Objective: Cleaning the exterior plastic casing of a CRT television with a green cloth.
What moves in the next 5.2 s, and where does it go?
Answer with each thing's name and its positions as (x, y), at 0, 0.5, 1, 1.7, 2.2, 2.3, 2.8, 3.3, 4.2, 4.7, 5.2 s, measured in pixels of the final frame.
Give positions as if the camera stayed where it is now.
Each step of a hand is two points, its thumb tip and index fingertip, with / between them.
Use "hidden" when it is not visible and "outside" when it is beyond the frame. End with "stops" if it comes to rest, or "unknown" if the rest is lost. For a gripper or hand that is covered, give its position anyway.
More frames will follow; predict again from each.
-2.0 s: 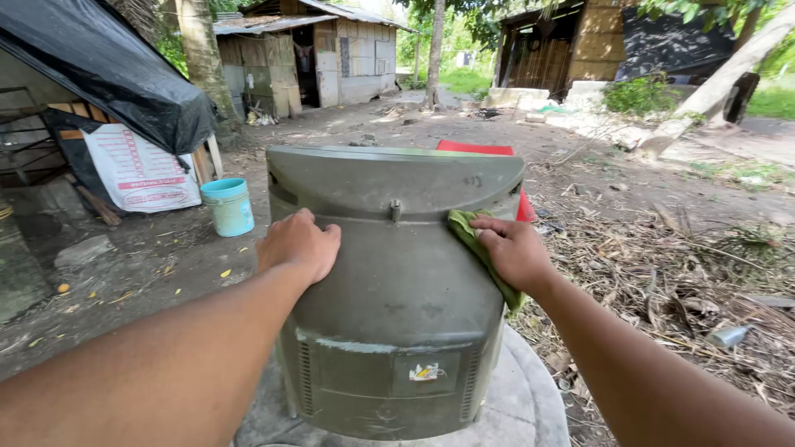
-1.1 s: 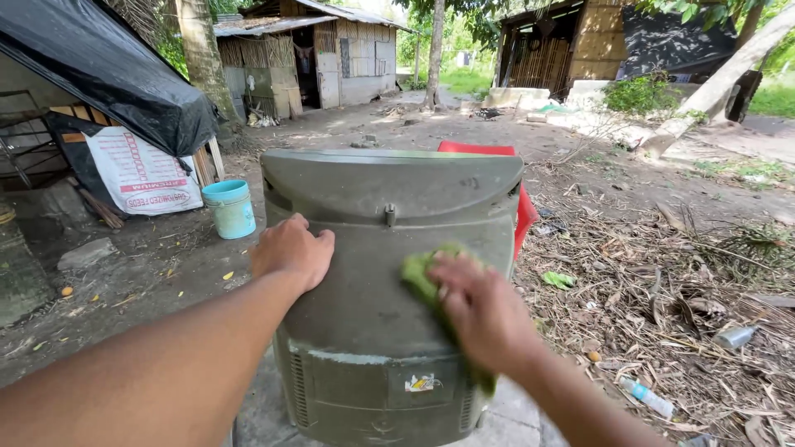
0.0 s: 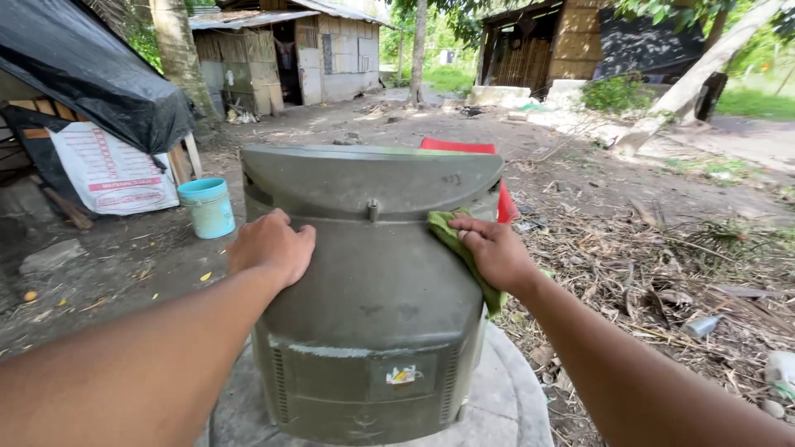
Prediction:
green cloth: (461, 248) (451, 263) (410, 293) (442, 267) (421, 305) (428, 286) (410, 297) (432, 272) (445, 266) (421, 292) (437, 286)
right hand: (466, 235)/(454, 226) (461, 252)/(444, 241) (423, 295)/(399, 278) (453, 259)/(433, 246) (439, 309)/(421, 266) (445, 278)/(427, 248) (435, 298)/(412, 259) (449, 277)/(428, 244) (458, 253)/(439, 229) (443, 291)/(422, 259) (454, 290)/(438, 257)

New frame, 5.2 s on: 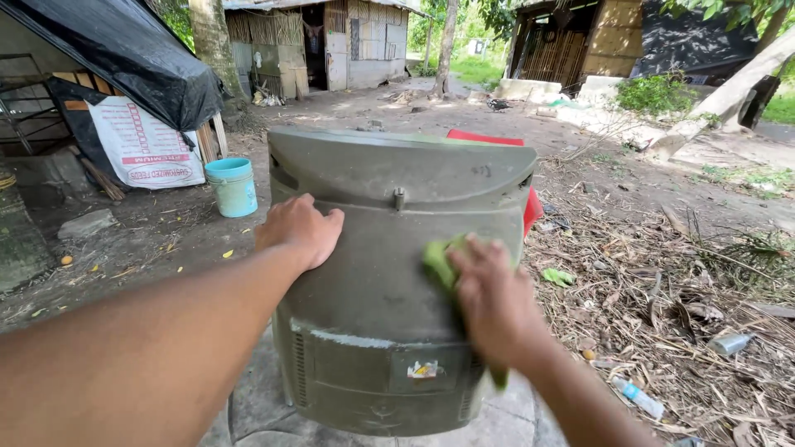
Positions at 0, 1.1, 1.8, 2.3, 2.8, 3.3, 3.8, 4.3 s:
green cloth: (452, 281) (491, 246) (481, 246) (469, 248) (425, 289) (445, 265) (484, 234) (473, 255)
left hand: (334, 213)/(308, 203) (333, 215)/(308, 206) (335, 212)/(312, 208) (332, 210)/(312, 210) (330, 210)/(310, 204) (333, 205)/(313, 200) (346, 219)/(318, 197) (352, 220)/(327, 188)
right hand: (469, 286)/(454, 252) (496, 222)/(487, 208) (492, 240)/(472, 215) (484, 247)/(460, 221) (439, 296)/(409, 258) (443, 270)/(430, 235) (491, 221)/(482, 199) (480, 249)/(476, 221)

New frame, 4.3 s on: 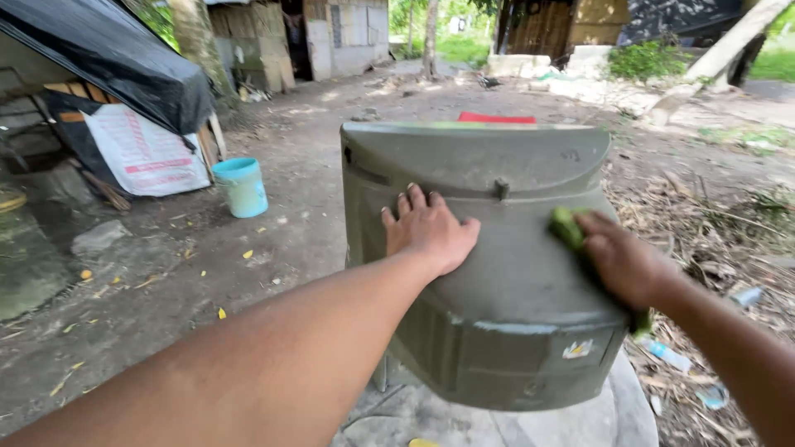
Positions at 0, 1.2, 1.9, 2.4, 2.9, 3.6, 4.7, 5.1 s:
green cloth: (581, 246) (580, 267) (492, 276) (501, 265) (577, 276) (542, 253) (509, 258) (455, 264)
left hand: (466, 221)/(427, 190) (466, 249)/(464, 217) (476, 149)/(477, 136) (482, 152)/(486, 130) (466, 145)/(466, 140) (469, 150)/(469, 143) (465, 141)/(463, 132) (457, 129)/(450, 128)
right hand: (593, 240)/(577, 212) (561, 237)/(568, 217) (483, 261)/(498, 226) (482, 241)/(509, 220) (562, 239)/(596, 237) (525, 232)/(553, 225) (495, 231)/(525, 214) (434, 242)/(466, 220)

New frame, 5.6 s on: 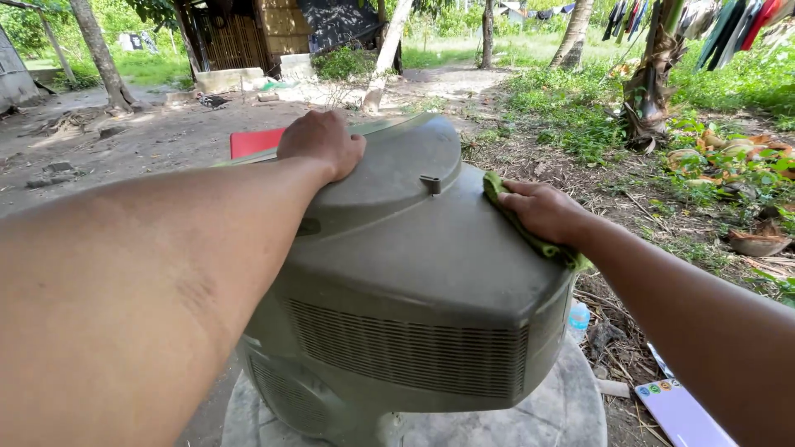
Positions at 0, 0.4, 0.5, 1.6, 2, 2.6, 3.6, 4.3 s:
green cloth: (522, 221) (434, 273) (451, 252) (485, 241) (489, 236) (482, 250) (510, 221) (455, 290)
left hand: (355, 136)/(334, 135) (356, 136)/(328, 139) (356, 136)/(327, 138) (355, 137)/(326, 143) (354, 136)/(322, 142) (356, 135)/(328, 139) (354, 138)/(327, 139) (460, 185)/(428, 203)
right hand: (496, 195)/(498, 184) (406, 279)/(389, 233) (425, 257)/(411, 217) (468, 232)/(460, 201) (471, 222)/(463, 196) (456, 245)/(448, 209) (487, 196)/(495, 182) (500, 199)/(507, 192)

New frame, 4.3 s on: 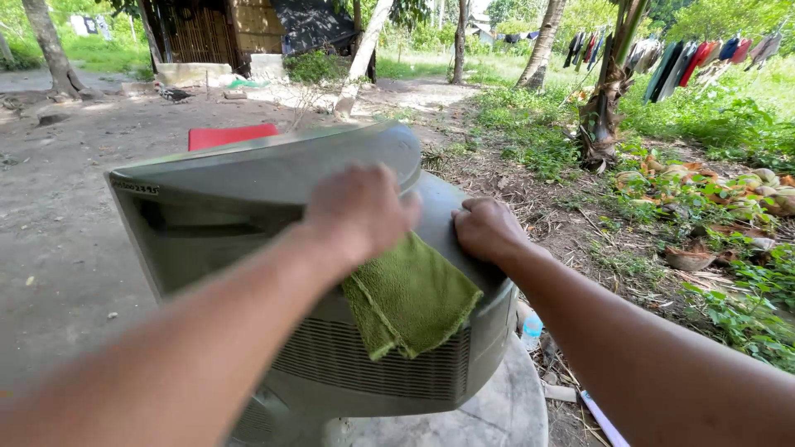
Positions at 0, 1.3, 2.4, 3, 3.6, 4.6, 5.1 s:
green cloth: (404, 292) (329, 285) (451, 286) (468, 273) (486, 286) (356, 281) (356, 288)
left hand: (411, 190)/(382, 206) (349, 256)/(324, 218) (474, 269)/(431, 221) (489, 251)/(446, 210) (511, 270)/(472, 222) (373, 248)/(334, 211) (360, 246)/(317, 217)
right hand: (452, 205)/(460, 199) (453, 215)/(446, 197) (433, 198)/(438, 204) (438, 188)/(439, 192) (446, 192)/(440, 198) (450, 193)/(445, 193) (460, 190)/(447, 193)

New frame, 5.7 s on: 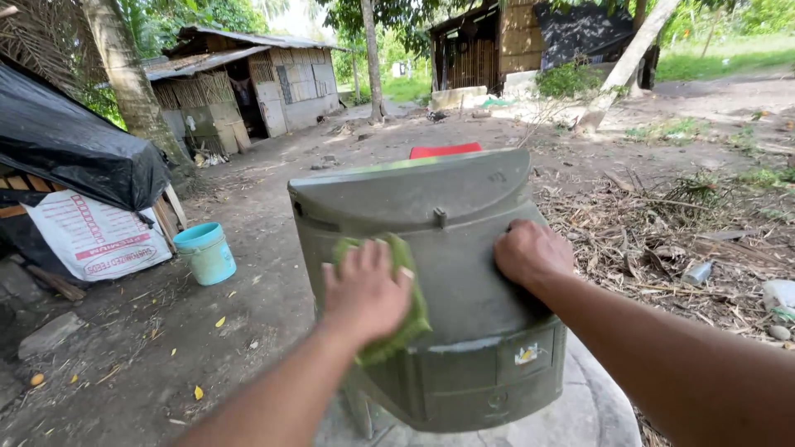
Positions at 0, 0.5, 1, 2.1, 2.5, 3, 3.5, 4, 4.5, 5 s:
green cloth: (385, 300) (458, 323) (449, 328) (368, 281) (452, 328) (441, 327) (380, 289) (354, 282) (435, 321) (448, 322)
left hand: (404, 270)/(379, 238) (502, 331)/(486, 274) (489, 324)/(473, 266) (399, 263)/(380, 229) (503, 334)/(494, 282) (491, 323)/(473, 269) (409, 266)/(388, 236) (390, 260)/(367, 232) (485, 313)/(472, 263) (495, 313)/(474, 263)

